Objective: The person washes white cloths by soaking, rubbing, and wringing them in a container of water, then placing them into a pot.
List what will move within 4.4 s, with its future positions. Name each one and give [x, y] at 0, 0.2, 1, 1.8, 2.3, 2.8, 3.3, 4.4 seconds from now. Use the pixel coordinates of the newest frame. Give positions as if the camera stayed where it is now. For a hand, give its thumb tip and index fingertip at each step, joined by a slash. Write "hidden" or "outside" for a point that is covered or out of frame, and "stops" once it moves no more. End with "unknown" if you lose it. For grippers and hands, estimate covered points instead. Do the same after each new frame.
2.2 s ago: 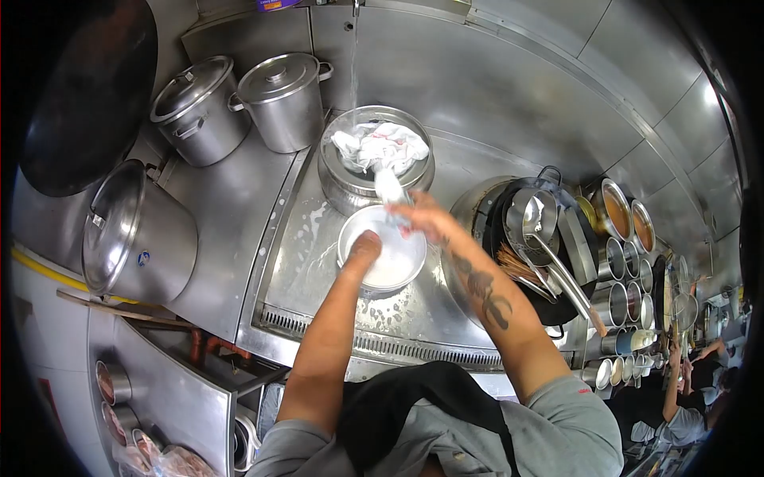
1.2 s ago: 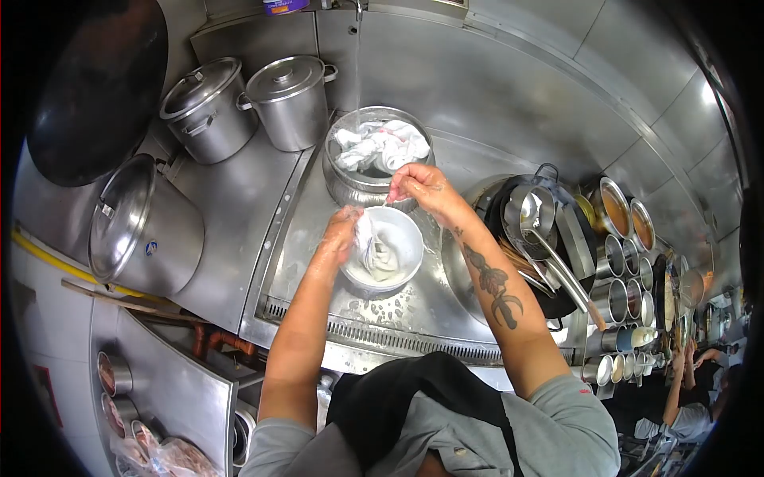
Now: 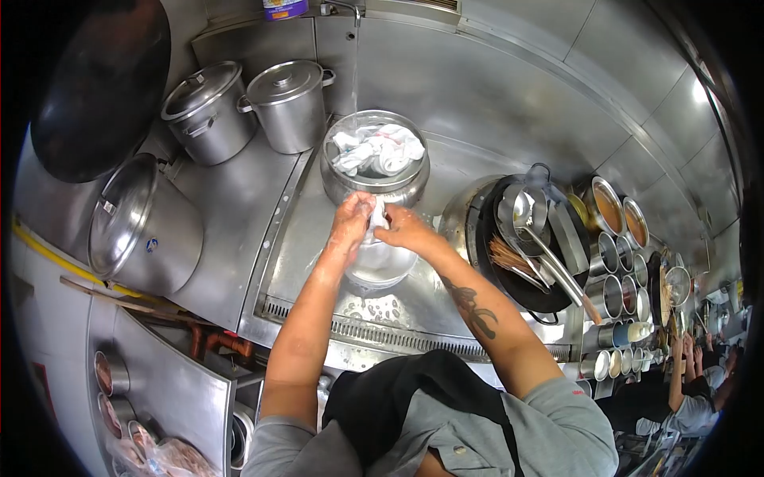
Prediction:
white cloth: [376, 223] [371, 221] [382, 229] [383, 204] [385, 199] [385, 232] [349, 165] [353, 199]
left hand: [372, 202]/[373, 202] [353, 186]/[355, 187] [383, 204]/[389, 196] [393, 163]/[395, 160] [368, 155]/[365, 137] [366, 207]/[370, 207] [314, 91]/[344, 95] [320, 146]/[333, 151]
right hand: [380, 233]/[384, 218] [395, 234]/[392, 222] [388, 207]/[385, 188] [386, 219]/[383, 210] [417, 145]/[402, 145] [395, 199]/[390, 196] [396, 216]/[385, 212] [404, 206]/[394, 200]

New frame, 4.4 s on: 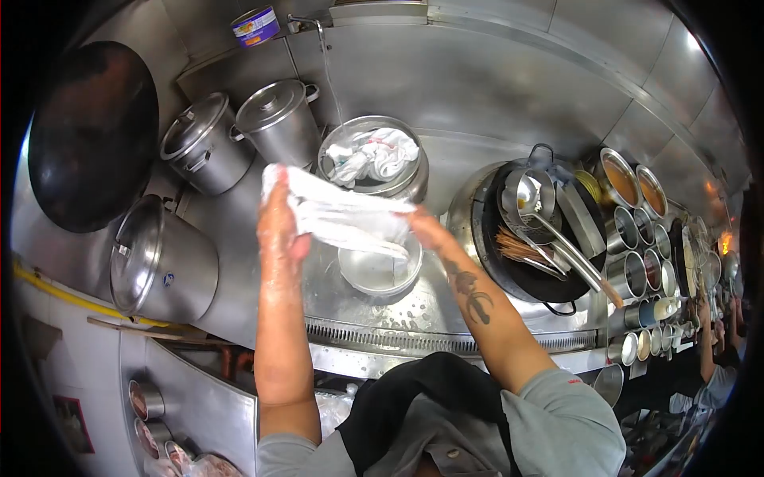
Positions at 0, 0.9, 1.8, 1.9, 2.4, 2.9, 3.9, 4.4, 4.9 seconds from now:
white cloth: [340, 216] [345, 239] [321, 218] [329, 229] [359, 233] [338, 208] [359, 237] [351, 210] [334, 234]
left hand: [289, 174]/[306, 175] [346, 219]/[359, 214] [282, 195]/[295, 188] [264, 208]/[279, 198] [347, 209]/[351, 213] [322, 175]/[326, 174] [352, 224]/[364, 224] [338, 179]/[341, 178] [343, 225]/[356, 217]
right hand: [398, 212]/[388, 207] [350, 230]/[352, 221] [375, 237]/[373, 231] [393, 212]/[386, 213] [373, 221]/[377, 214] [371, 238]/[367, 235] [357, 227]/[354, 220] [370, 239]/[368, 232] [332, 243]/[329, 229]

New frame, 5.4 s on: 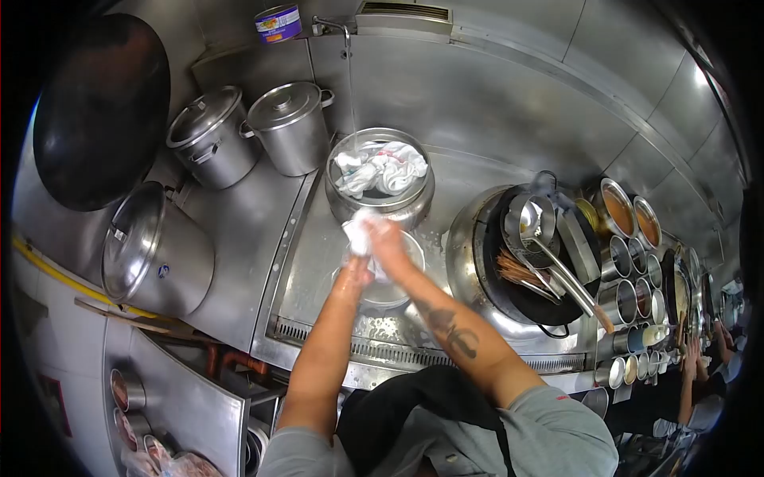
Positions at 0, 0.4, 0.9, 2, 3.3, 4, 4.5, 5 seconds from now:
white cloth: [362, 233] [364, 237] [396, 233] [377, 244] [342, 192] [367, 254] [351, 219] [362, 248]
left hand: [356, 227]/[374, 228] [369, 217]/[360, 222] [351, 257]/[339, 251] [363, 237]/[375, 228] [291, 154]/[316, 146] [353, 217]/[361, 223] [289, 193]/[313, 188] [342, 218]/[350, 220]
right hand: [362, 233]/[363, 218] [377, 247]/[369, 216] [436, 191]/[429, 186] [358, 247]/[357, 237] [391, 244]/[390, 226] [393, 268]/[392, 246] [426, 215]/[416, 210] [395, 253]/[392, 236]

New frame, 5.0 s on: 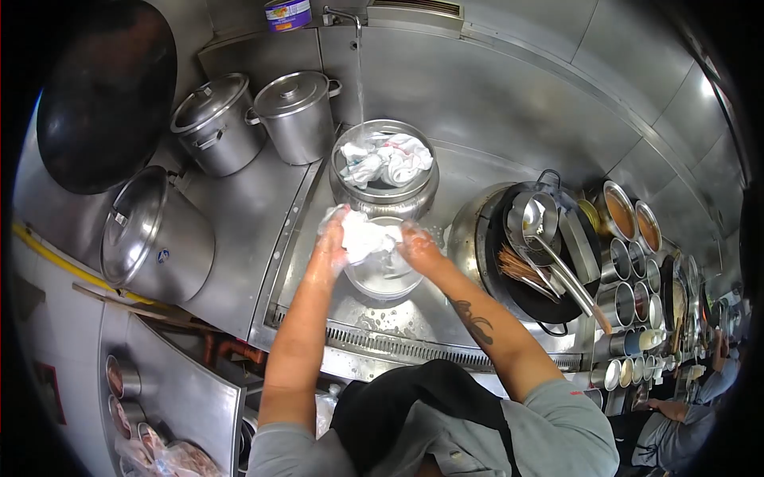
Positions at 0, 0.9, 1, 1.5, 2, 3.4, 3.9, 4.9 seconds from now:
white cloth: [365, 237] [337, 205] [376, 225] [376, 248] [355, 196] [398, 221] [381, 234] [379, 248]
left hand: [347, 206]/[355, 209] [266, 169]/[292, 161] [309, 203]/[334, 198] [358, 213]/[367, 220] [305, 148]/[326, 143] [355, 215]/[377, 216] [376, 213]/[360, 203] [356, 224]/[350, 223]
right hand: [399, 244]/[396, 227] [426, 216]/[414, 210] [433, 200]/[415, 196] [401, 267]/[397, 246] [410, 223]/[402, 218] [410, 207]/[399, 203] [385, 250]/[397, 198] [400, 262]/[397, 237]

